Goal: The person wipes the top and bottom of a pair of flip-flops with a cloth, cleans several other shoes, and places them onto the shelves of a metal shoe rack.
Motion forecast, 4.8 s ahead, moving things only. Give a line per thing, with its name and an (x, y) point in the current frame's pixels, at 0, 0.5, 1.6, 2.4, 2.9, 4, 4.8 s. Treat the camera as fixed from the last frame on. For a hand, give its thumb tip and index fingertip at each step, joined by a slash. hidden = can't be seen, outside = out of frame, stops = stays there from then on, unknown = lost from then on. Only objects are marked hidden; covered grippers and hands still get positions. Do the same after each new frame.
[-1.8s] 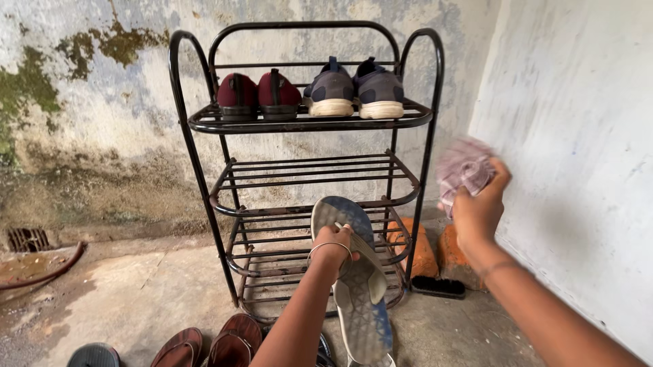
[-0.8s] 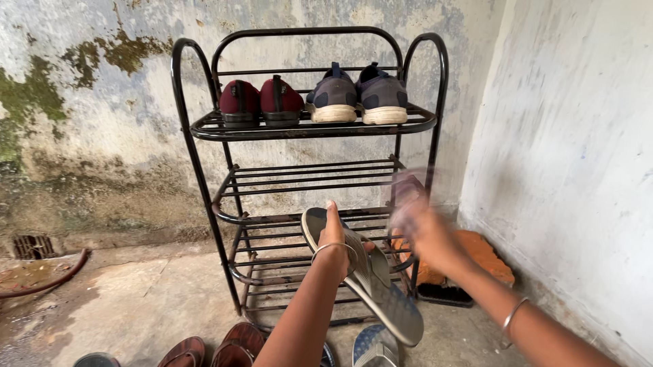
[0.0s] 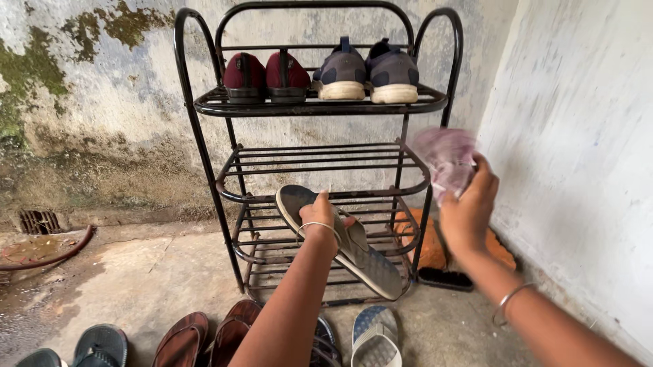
grey and blue flip-flop: (343, 243) (349, 235) (373, 256) (357, 255) (352, 240) (347, 231) (345, 224)
mauve checked cloth: (445, 159) (452, 166) (408, 230) (435, 171) (397, 216) (401, 227) (413, 271)
left hand: (324, 189)/(329, 203) (325, 197)/(325, 202) (368, 197)/(364, 213) (352, 203)/(354, 214) (323, 195)/(326, 203) (321, 188)/(331, 196) (317, 187)/(330, 192)
right hand: (440, 193)/(450, 170) (443, 200)/(452, 181) (425, 233)/(416, 219) (416, 184)/(418, 174) (424, 235)/(395, 214) (426, 230)/(408, 217) (433, 260)/(413, 252)

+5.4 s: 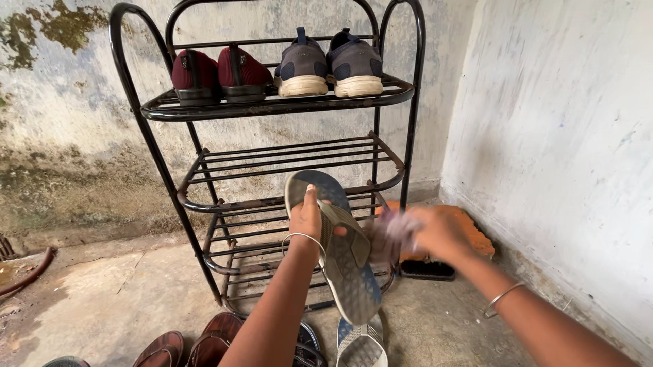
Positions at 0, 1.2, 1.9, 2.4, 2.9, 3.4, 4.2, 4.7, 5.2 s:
grey and blue flip-flop: (337, 247) (308, 238) (320, 238) (336, 261) (336, 269) (321, 247) (371, 248) (351, 245) (328, 225)
mauve checked cloth: (393, 232) (394, 184) (390, 247) (369, 201) (372, 201) (384, 190) (406, 205) (384, 203) (421, 209)
left hand: (308, 184)/(327, 203) (273, 176)/(284, 196) (299, 182)/(307, 201) (317, 187)/(341, 213) (310, 187)/(326, 213) (313, 198)/(314, 205) (379, 209)/(371, 219) (344, 203)/(340, 217) (327, 194)/(326, 205)
right hand: (415, 240)/(400, 229) (389, 205)/(399, 178) (417, 249)/(398, 239) (394, 211)/(381, 191) (392, 217)/(381, 214) (407, 205)/(395, 180) (403, 209)/(406, 201) (404, 217)/(388, 201) (433, 217)/(435, 198)

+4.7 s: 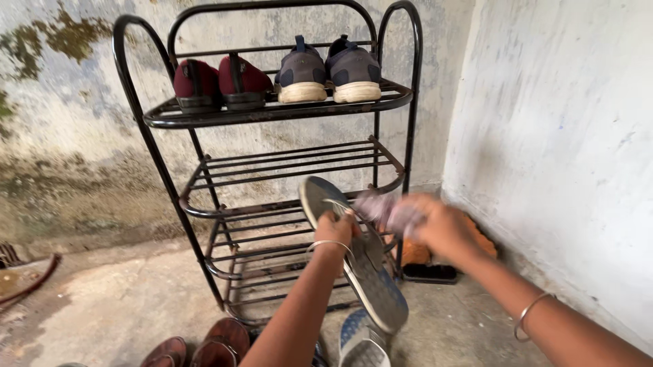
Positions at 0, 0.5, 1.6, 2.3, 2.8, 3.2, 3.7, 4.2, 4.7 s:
grey and blue flip-flop: (357, 255) (335, 235) (339, 252) (372, 252) (351, 261) (354, 263) (363, 258) (358, 263) (372, 268)
mauve checked cloth: (390, 214) (427, 221) (471, 169) (396, 247) (386, 272) (397, 208) (402, 261) (399, 293) (396, 221)
left hand: (351, 213)/(347, 228) (333, 205)/(332, 215) (351, 216)/(333, 214) (369, 201)/(366, 225) (335, 228)/(320, 228) (349, 222)/(335, 229) (369, 205)/(338, 229) (341, 209)/(331, 213) (356, 210)/(356, 211)
right hand: (410, 228)/(394, 212) (438, 229)/(440, 210) (449, 181)/(460, 163) (384, 259)/(387, 232) (397, 285)/(376, 256) (415, 224)/(398, 219) (418, 260)/(385, 255) (416, 275)/(392, 281) (426, 224)/(401, 214)

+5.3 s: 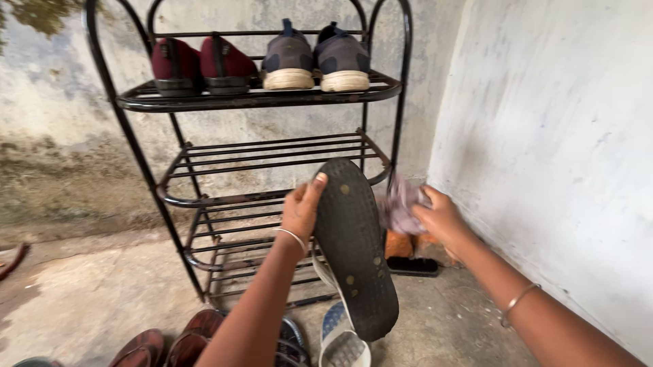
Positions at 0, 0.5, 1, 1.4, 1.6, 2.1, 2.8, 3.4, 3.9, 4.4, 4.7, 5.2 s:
grey and blue flip-flop: (355, 248) (368, 217) (341, 197) (340, 210) (344, 215) (342, 227) (308, 194) (268, 181) (247, 186) (308, 204) (321, 211) (333, 218)
mauve checked cloth: (402, 207) (413, 183) (456, 145) (487, 130) (378, 224) (356, 201) (372, 144) (387, 156) (399, 155) (432, 170) (376, 180) (405, 160)
left hand: (321, 175)/(318, 183) (359, 194)/(342, 191) (329, 179)/(321, 177) (334, 183)/(319, 192) (338, 188)/(325, 197) (340, 201)/(320, 192) (298, 180)/(286, 181) (258, 178)/(240, 187) (243, 183)/(224, 198) (294, 187)/(284, 190) (314, 188)/(301, 191) (333, 195)/(317, 189)
right hand: (411, 211)/(407, 199) (396, 175)/(395, 178) (433, 176)/(431, 184) (449, 158)/(462, 142) (402, 220)/(390, 213) (387, 208)/(364, 192) (388, 171)/(382, 155) (374, 173)/(376, 152) (391, 172)/(389, 149) (413, 182)/(422, 152) (403, 190)/(390, 173) (423, 174)/(422, 150)

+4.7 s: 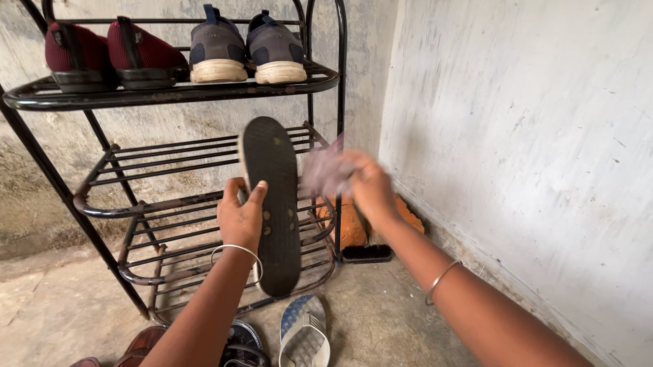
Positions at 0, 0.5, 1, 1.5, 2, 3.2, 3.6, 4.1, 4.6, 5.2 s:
grey and blue flip-flop: (273, 206) (286, 212) (282, 213) (256, 211) (282, 217) (316, 251) (303, 255) (307, 264) (294, 253) (280, 239)
mauve checked cloth: (329, 171) (355, 150) (349, 115) (344, 122) (342, 166) (332, 188) (325, 201) (321, 204) (334, 241) (347, 176)
left hand: (264, 183)/(251, 187) (285, 189)/(268, 184) (273, 189)/(265, 195) (233, 189)/(227, 198) (286, 192)/(267, 192) (298, 196)/(278, 212) (284, 199)/(266, 216) (297, 205)/(287, 220) (266, 199)/(264, 215) (245, 196)/(266, 214)
right hand: (355, 180)/(342, 163) (374, 163)/(372, 139) (369, 146)/(367, 121) (347, 162)/(339, 148) (349, 177)/(345, 163) (324, 200)/(328, 187) (340, 213)/(325, 195) (331, 215)/(319, 201) (346, 233)/(329, 222) (367, 189)/(357, 175)

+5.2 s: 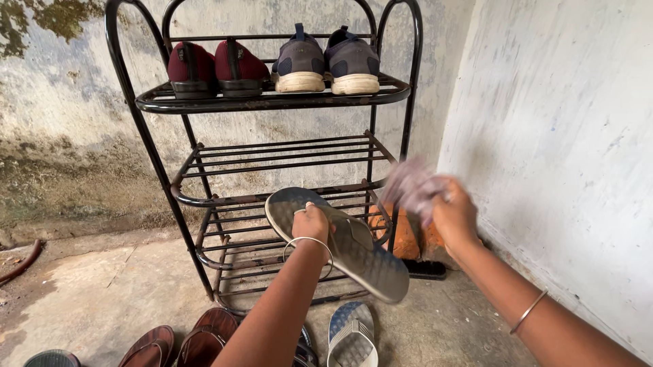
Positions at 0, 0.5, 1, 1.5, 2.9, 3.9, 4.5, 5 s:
grey and blue flip-flop: (339, 245) (330, 232) (331, 232) (336, 229) (364, 282) (403, 304) (433, 350) (418, 363)
mauve checked cloth: (413, 189) (403, 188) (423, 182) (411, 179) (421, 177) (436, 282) (449, 308) (437, 305)
left hand: (310, 200)/(326, 218) (303, 197)/(311, 201) (311, 192)/(316, 198) (314, 176)/(334, 192) (363, 249)/(366, 246) (393, 262)/(387, 266) (430, 312)/(403, 305) (413, 331)/(396, 314)
right hand: (433, 203)/(423, 189) (418, 208)/(421, 190) (436, 205)/(431, 194) (425, 207)/(417, 185) (451, 191)/(447, 170) (440, 289)/(442, 281) (445, 323)/(450, 307) (440, 308)/(443, 291)

